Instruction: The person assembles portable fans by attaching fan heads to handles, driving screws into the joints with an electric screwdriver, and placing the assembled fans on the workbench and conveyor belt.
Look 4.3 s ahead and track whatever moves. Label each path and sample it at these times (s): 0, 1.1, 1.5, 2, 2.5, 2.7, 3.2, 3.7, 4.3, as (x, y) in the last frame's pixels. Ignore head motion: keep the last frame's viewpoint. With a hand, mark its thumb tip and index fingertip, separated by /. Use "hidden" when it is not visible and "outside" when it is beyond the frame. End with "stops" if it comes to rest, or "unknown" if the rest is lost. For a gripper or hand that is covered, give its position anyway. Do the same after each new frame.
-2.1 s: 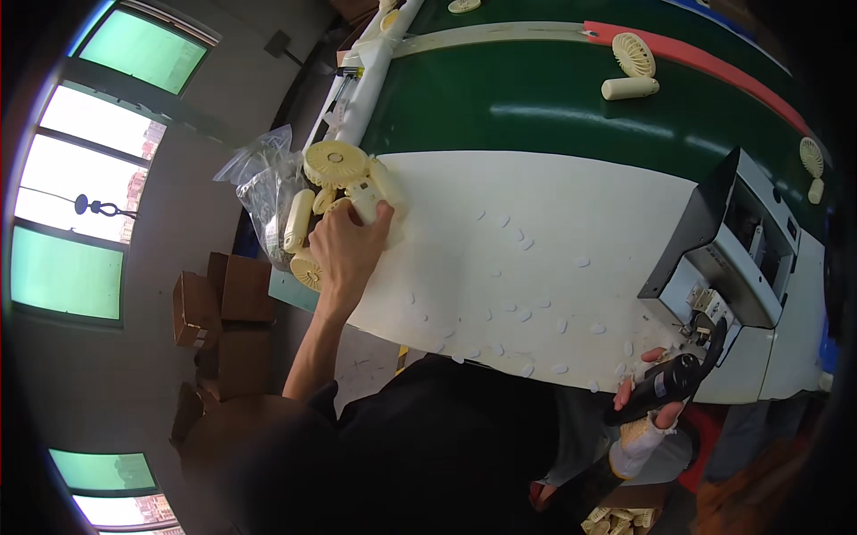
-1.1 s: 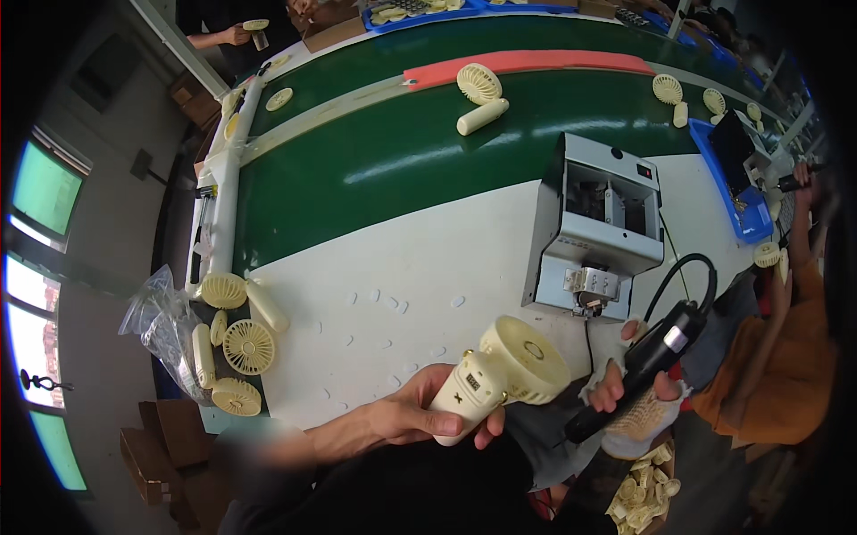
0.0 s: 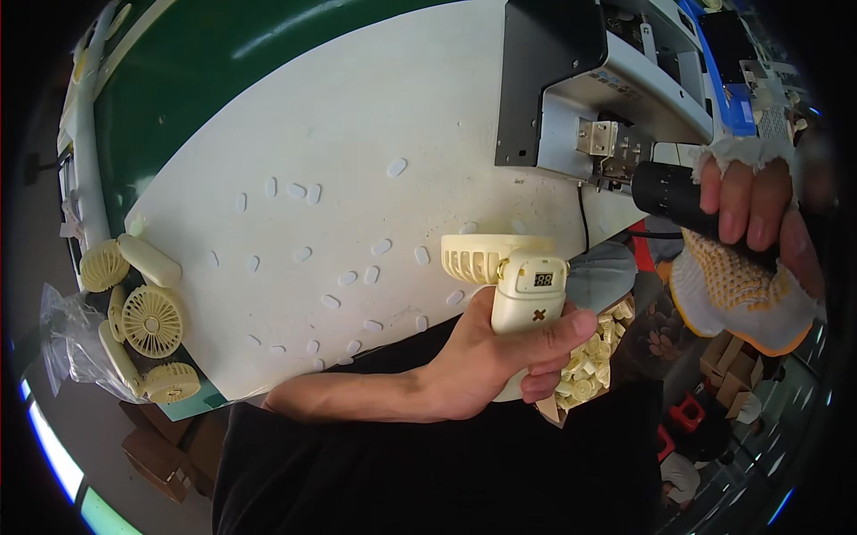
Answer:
black electric screwdriver: (716, 209) (786, 117) (770, 265) (708, 220) (687, 330) (714, 274) (752, 284) (791, 341) (796, 347)
cream handheld fan: (520, 288) (504, 289) (494, 236) (437, 225) (476, 286) (486, 274) (485, 290) (484, 282) (475, 282)
left hand: (584, 315)/(566, 338) (573, 306)/(551, 337) (557, 278)/(540, 291) (508, 259)/(498, 252) (529, 285)/(511, 317) (528, 245)/(524, 291) (511, 276)/(505, 308) (500, 267)/(493, 302) (492, 270)/(485, 304)

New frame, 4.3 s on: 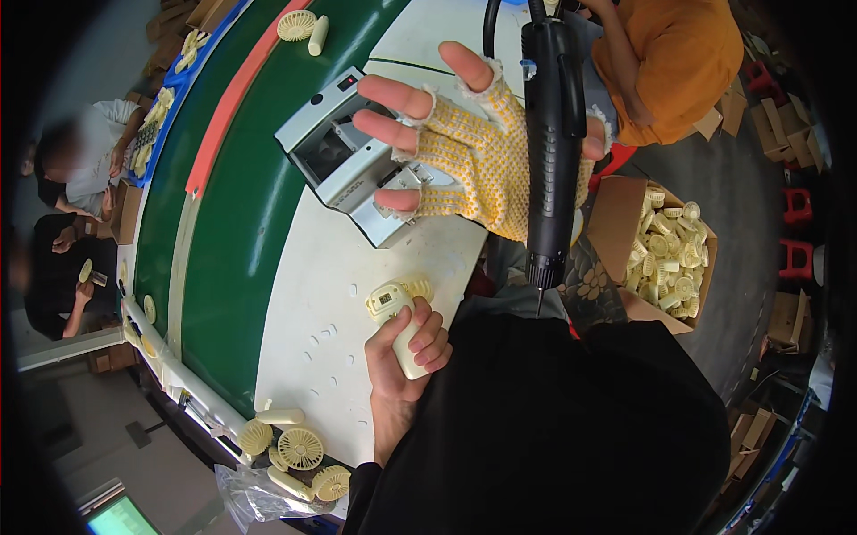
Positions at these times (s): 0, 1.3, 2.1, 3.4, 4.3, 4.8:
black electric screwdriver: (553, 147) (479, 186) (426, 170) (444, 258) (445, 206) (410, 218)
cream handheld fan: (398, 317) (405, 306) (411, 297) (436, 279) (425, 288) (428, 288)
left hand: (400, 306)/(415, 322) (427, 284)/(437, 310) (433, 280)/(442, 300) (471, 278)/(472, 286) (453, 284)/(458, 293) (461, 280)/(457, 300)
right hand: (619, 155)/(453, 25) (469, 161)/(455, 137) (418, 125)/(441, 152) (453, 384)/(416, 354) (387, 194)/(308, 95) (411, 191)/(363, 169)

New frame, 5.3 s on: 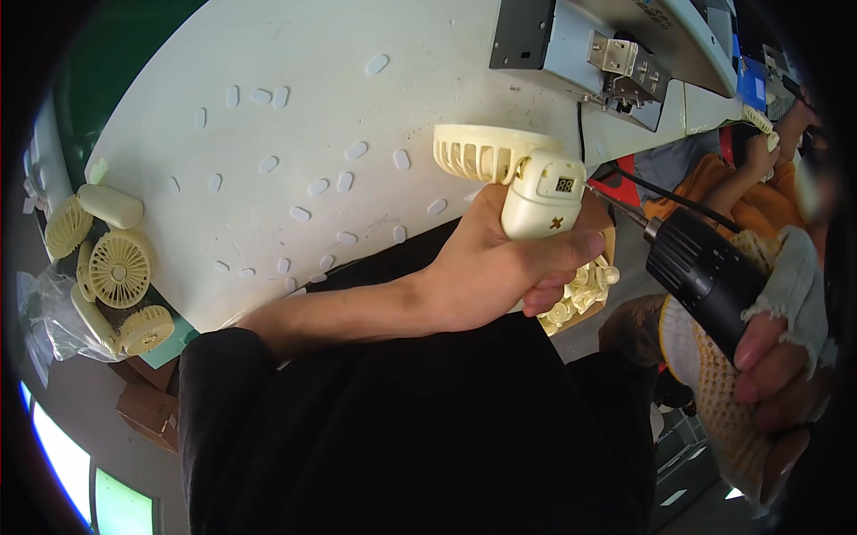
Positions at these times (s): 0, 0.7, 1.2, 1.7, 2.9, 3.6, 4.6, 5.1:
black electric screwdriver: (734, 308) (730, 277) (728, 288) (688, 239) (653, 219) (671, 204) (770, 245) (747, 207)
cream handheld fan: (530, 187) (539, 183) (526, 185) (380, 143) hidden hidden hidden hidden
cream handheld fan: (88, 214) (88, 214) (88, 214) (88, 214) (77, 219) (477, 373) (527, 190) (535, 182)
left hand: (596, 246)/(590, 250) (604, 247)/(583, 259) (589, 241)/(574, 246) (466, 196)/(453, 174) (121, 169)/(101, 213) (414, 443)/(429, 386) (575, 183)/(570, 237) (609, 211)/(582, 241)

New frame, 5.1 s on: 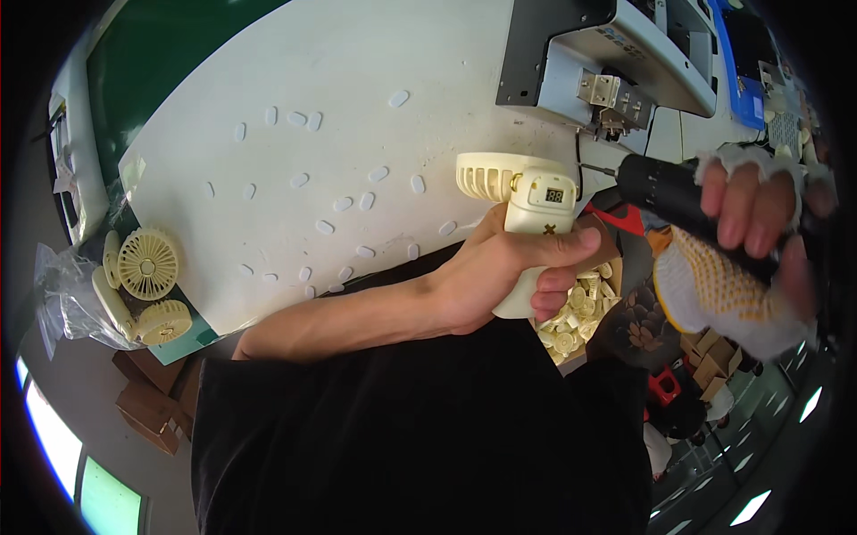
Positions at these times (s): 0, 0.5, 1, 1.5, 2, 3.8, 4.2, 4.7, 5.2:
black electric screwdriver: (716, 211) (725, 326) (798, 252) (726, 187) (704, 329) (731, 206) (718, 247) hidden hidden
left hand: (596, 229)/(573, 257) (594, 265)/(580, 268) (588, 251)/(564, 271) (586, 266)/(560, 272) (581, 262)/(576, 262) (573, 260)/(565, 262) (578, 258)/(562, 261) (578, 258)/(566, 265) (579, 260)/(579, 257)
right hand: (801, 272)/(804, 244) (746, 506)/(761, 461) unknown

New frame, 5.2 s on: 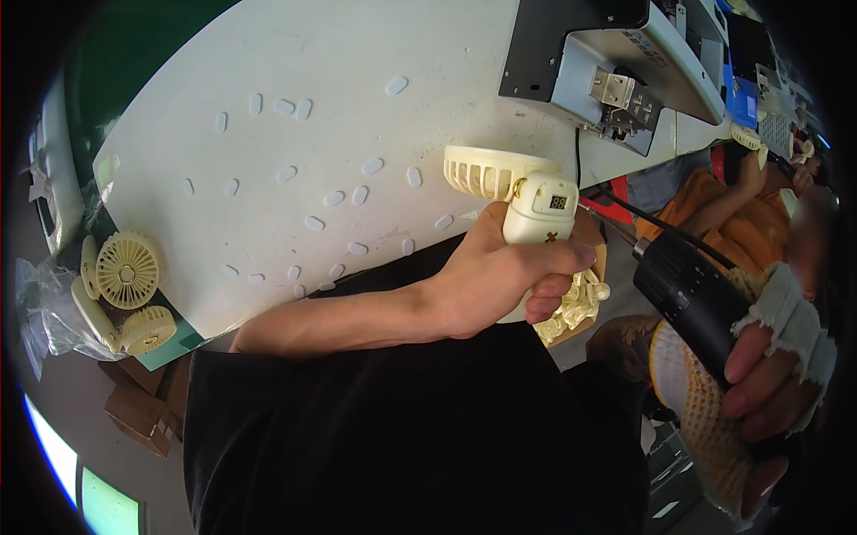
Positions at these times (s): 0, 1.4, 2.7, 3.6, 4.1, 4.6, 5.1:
black electric screwdriver: hidden (678, 278) (580, 171) (661, 320) (711, 267) (722, 265) (736, 195)
cream handheld fan: (529, 207) (448, 202) hidden hidden hidden hidden hidden
cream handheld fan: (119, 269) (119, 269) (106, 258) (589, 262) (522, 240) (501, 265) (501, 217)
left hand: (585, 260)/(583, 257) (506, 254)/(489, 239) (134, 222)/(97, 268) (357, 134)/(556, 166) (557, 349)/(529, 341) (556, 365)/(527, 348) (564, 252)/(530, 269)

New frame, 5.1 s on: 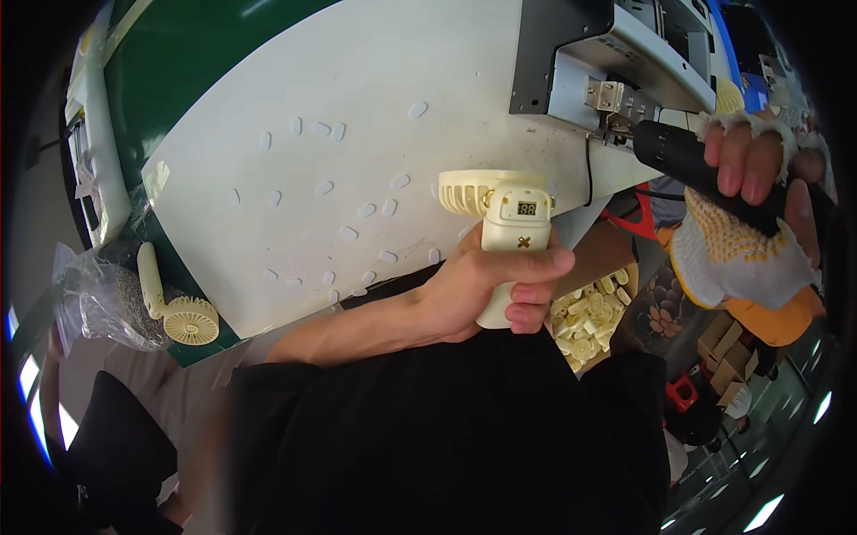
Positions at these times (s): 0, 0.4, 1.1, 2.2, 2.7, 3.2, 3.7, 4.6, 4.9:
black electric screwdriver: (723, 174) (722, 343) (669, 308) (715, 204) (711, 320) (694, 309) (682, 315) (664, 347) (659, 335)
cream handheld fan: (509, 221) (532, 224) (539, 223) (519, 227) (525, 228) (536, 231) (527, 226) (308, 25) hidden
left hand: (567, 250)/(539, 269) (579, 275)/(562, 279) (582, 283)/(565, 273) (572, 279)/(550, 276) (576, 281)/(551, 276) (577, 286)/(568, 277) (572, 281)/(569, 270) (328, 37)/(300, 19) outside

